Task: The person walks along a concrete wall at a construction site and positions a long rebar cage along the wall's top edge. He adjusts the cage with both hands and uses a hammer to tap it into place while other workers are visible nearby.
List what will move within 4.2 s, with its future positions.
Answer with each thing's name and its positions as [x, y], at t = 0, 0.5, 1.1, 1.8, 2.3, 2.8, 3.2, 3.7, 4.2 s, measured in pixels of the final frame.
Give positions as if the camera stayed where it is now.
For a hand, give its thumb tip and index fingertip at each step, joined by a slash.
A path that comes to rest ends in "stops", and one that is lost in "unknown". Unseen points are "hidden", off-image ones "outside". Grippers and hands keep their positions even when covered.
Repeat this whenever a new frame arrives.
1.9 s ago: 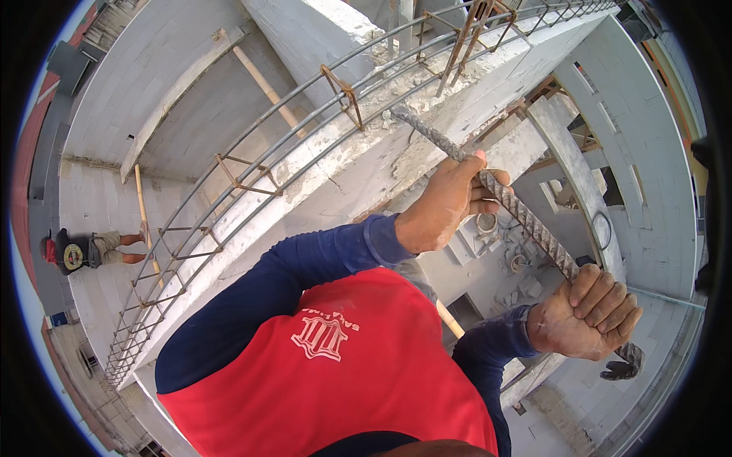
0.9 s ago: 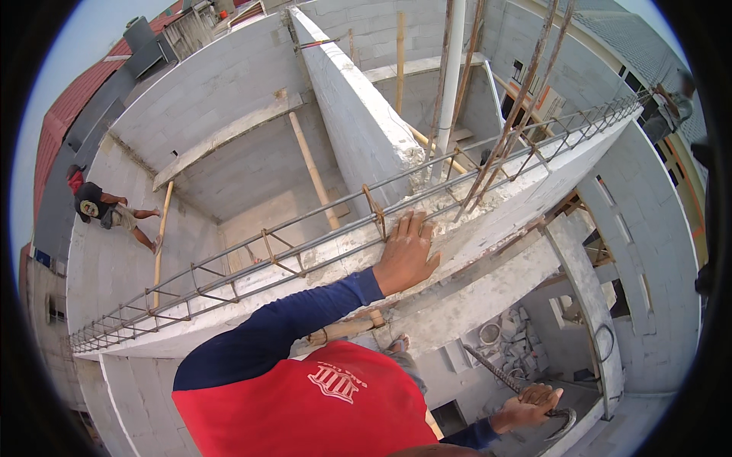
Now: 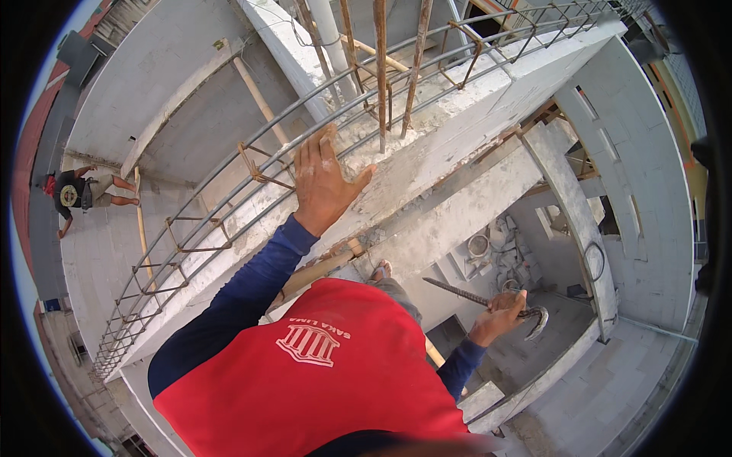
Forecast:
hooked steel rebar crowbar: [485, 303] [495, 294] [522, 237] [546, 163] [535, 133] [518, 155] [507, 166] [509, 169] [504, 176]
left hand: [368, 170]/[334, 127] [361, 171]/[329, 124] [335, 194]/[296, 148] [340, 193]/[306, 152] [338, 196]/[304, 158] [332, 199]/[302, 162] [332, 198]/[302, 163] [375, 175]/[323, 138] [361, 186]/[318, 154]
right hand: [525, 293]/[510, 308] [525, 280]/[513, 297] [536, 213]/[531, 227] [541, 144]/[538, 156] [525, 127]/[523, 134] [513, 154]/[509, 153] [502, 166]/[498, 165] [498, 177]/[498, 171] [498, 177]/[495, 171]

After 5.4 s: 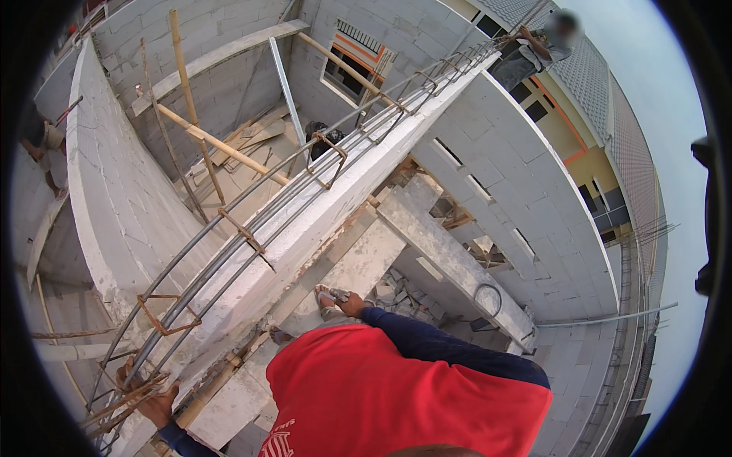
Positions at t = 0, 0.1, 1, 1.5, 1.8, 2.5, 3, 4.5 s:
left hand: [168, 385]/[126, 371] [168, 385]/[128, 372] [170, 383]/[128, 375] [167, 382]/[126, 373] [190, 392]/[181, 405] [249, 287]/[214, 250] [256, 285]/[218, 255] [254, 285]/[223, 255]

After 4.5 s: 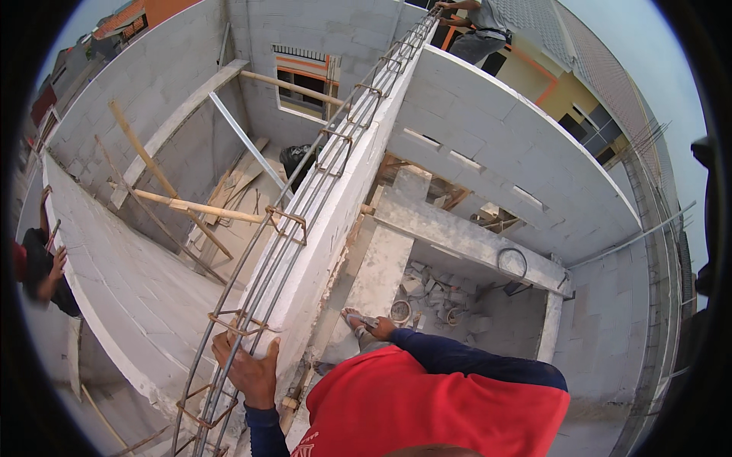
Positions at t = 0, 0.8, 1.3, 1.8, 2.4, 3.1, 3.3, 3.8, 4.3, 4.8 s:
hooked steel rebar crowbar: [365, 320] [370, 319] [375, 314] [381, 305] [395, 301] [427, 311] [429, 297] [424, 205] [424, 180] [443, 170]
left hand: [273, 348]/[234, 333] [263, 342]/[218, 328] [259, 340]/[212, 329] [312, 332]/[301, 328] [369, 226]/[347, 197] [324, 199]/[287, 183] [324, 204]/[283, 192] [322, 230]/[290, 214] [350, 202]/[351, 219] [432, 85]/[422, 73]
right hand: [362, 327]/[369, 327] [367, 324]/[375, 325] [371, 319]/[378, 320] [378, 309]/[384, 310] [390, 304]/[395, 306] [416, 314]/[419, 313] [421, 297]/[423, 293] [417, 207]/[417, 205] [419, 181]/[421, 183] [437, 173]/[439, 174]

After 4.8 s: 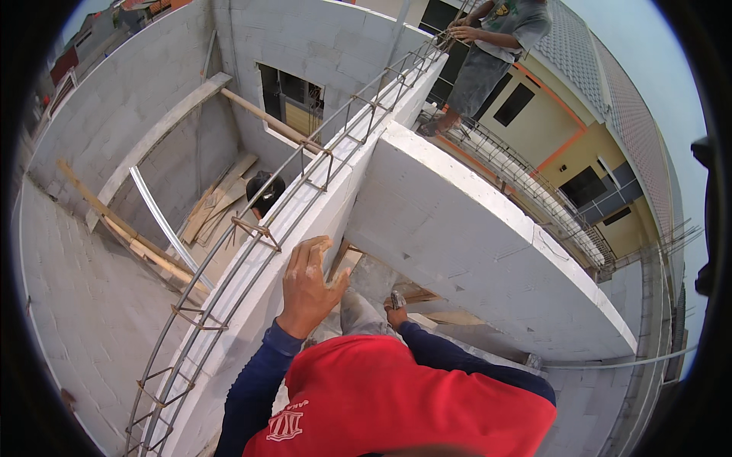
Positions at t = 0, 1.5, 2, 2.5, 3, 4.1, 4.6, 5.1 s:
hooked steel rebar crowbar: [396, 300] hidden [368, 255] [364, 289] [385, 318] [401, 295] [395, 290] [389, 308]
left hand: [341, 273]/[324, 247] [360, 167]/[343, 143] [299, 338]/[286, 341] [268, 304]/[248, 290] [282, 306]/[252, 280] unknown
right hand: [384, 307]/[390, 304] [397, 275]/[397, 272] [364, 265]/[363, 262] [357, 295]/[358, 291] [374, 316]/[377, 317] [387, 300]/[393, 290] [385, 293]/[388, 296] [383, 309]/[385, 309]

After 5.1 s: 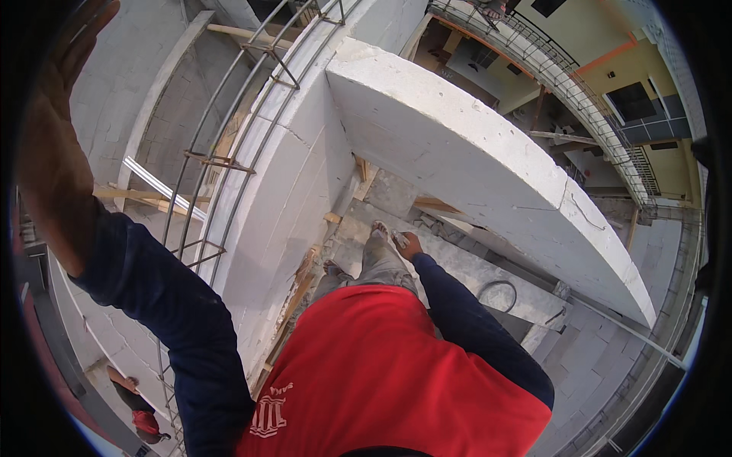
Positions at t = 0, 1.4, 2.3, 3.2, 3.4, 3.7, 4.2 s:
hooked steel rebar crowbar: [398, 239] [321, 366] [311, 373] [342, 369] [339, 369] [339, 373] [335, 359]
right hand: [391, 241]/[394, 239] [331, 362]/[321, 358] [320, 378]/[317, 378] [341, 379]/[337, 382] [330, 391]/[338, 374] [348, 370]/[342, 361] [343, 351]/[340, 346]

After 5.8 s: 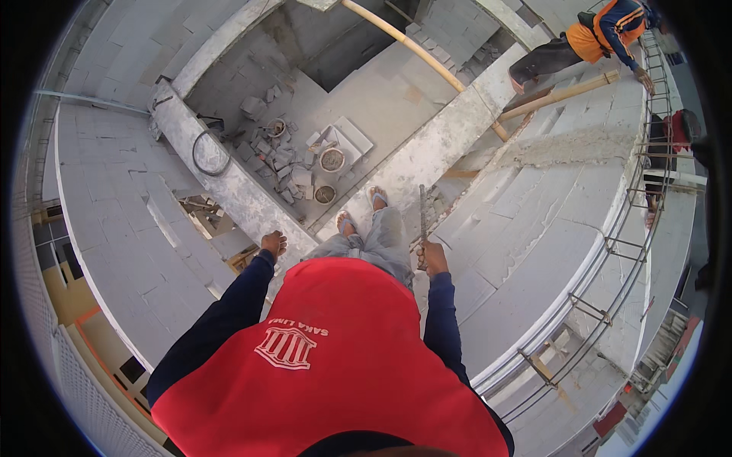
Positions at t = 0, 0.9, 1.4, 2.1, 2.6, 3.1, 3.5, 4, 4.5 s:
hooked steel rebar crowbar: [423, 228] [441, 183] [451, 144] [439, 150] stops
left hand: [279, 232]/[282, 232] [300, 244]/[305, 248] [294, 282]/[298, 287] [296, 305]/[296, 311] [288, 266]/[292, 269] [317, 182]/[319, 185] [352, 155]/[354, 161] [405, 153]/[404, 157] [627, 190]/[626, 190]
right hand: [422, 240]/[418, 247] [434, 209]/[437, 212] [446, 173]/[448, 176] [424, 186]/[430, 185] [387, 217]/[386, 219] [563, 210]/[563, 207] [636, 287]/[643, 292] [623, 268]/[624, 274] [595, 356]/[594, 362]

